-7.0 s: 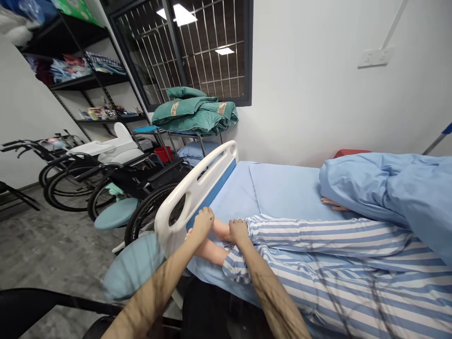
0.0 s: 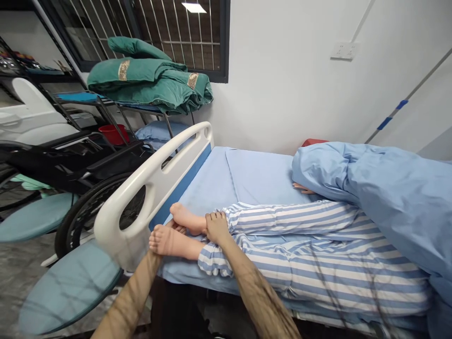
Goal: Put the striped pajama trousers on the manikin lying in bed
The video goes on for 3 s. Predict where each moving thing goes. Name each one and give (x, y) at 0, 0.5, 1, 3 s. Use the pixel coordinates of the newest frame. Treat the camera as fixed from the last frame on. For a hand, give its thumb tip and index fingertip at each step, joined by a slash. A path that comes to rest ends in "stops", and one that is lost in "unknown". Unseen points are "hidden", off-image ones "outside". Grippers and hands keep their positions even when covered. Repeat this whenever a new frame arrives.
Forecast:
left hand: (160, 231)/(156, 229) (159, 231)/(156, 230) (162, 230)/(158, 229) (180, 267)/(179, 281)

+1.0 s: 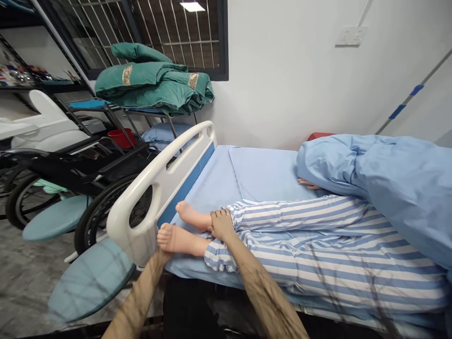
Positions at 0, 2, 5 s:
blue-and-white striped pajama trousers: (314, 243) (314, 243) (303, 243)
left hand: (169, 228)/(166, 227) (188, 262)/(188, 276) (222, 218)/(225, 210)
right hand: (207, 227)/(210, 214) (208, 228)/(212, 215) (260, 246)/(262, 247)

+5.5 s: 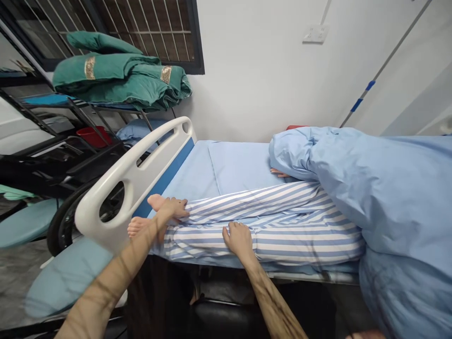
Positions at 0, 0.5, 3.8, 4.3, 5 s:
right hand: (226, 228)/(229, 230) (226, 228)/(229, 230) (212, 183)/(211, 193) (229, 183)/(229, 194) (235, 182)/(235, 192)

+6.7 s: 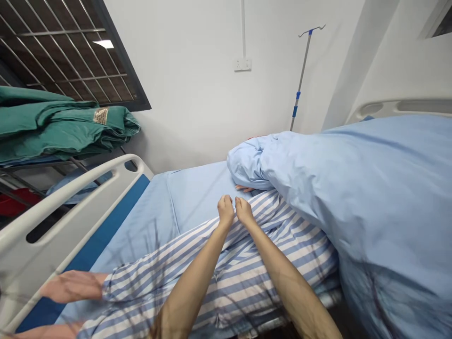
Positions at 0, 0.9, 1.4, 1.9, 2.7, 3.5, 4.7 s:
blue-and-white striped pajama trousers: (233, 259) (235, 256) (241, 254) (240, 251) (221, 256) (223, 256) (238, 249)
left hand: (228, 199)/(231, 205) (238, 200)/(241, 205) (217, 213)/(212, 223) (128, 290)/(117, 313) (123, 288)/(126, 304) (143, 247)/(151, 248) (152, 228)/(161, 234)
right hand: (238, 195)/(237, 204) (257, 184)/(256, 190) (258, 189)/(257, 194) (258, 188)/(259, 195) (132, 256)/(136, 265) (133, 245)/(136, 257) (164, 230)/(168, 242)

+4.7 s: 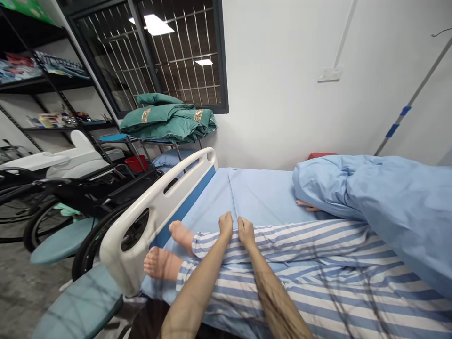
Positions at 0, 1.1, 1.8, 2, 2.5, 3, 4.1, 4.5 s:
blue-and-white striped pajama trousers: (311, 266) (301, 262) (301, 266) (299, 269) (298, 268) (294, 270) (300, 269) (306, 270)
left hand: (228, 210)/(234, 218) (233, 218)/(236, 225) (248, 214)/(251, 220) (248, 214)/(251, 220) (250, 216)/(253, 223) (263, 212)/(265, 221) (314, 215)/(315, 225) (318, 221)/(316, 229)
right hand: (240, 216)/(240, 228) (244, 213)/(243, 223) (254, 209)/(252, 220) (256, 204)/(254, 215) (262, 213)/(262, 222) unknown

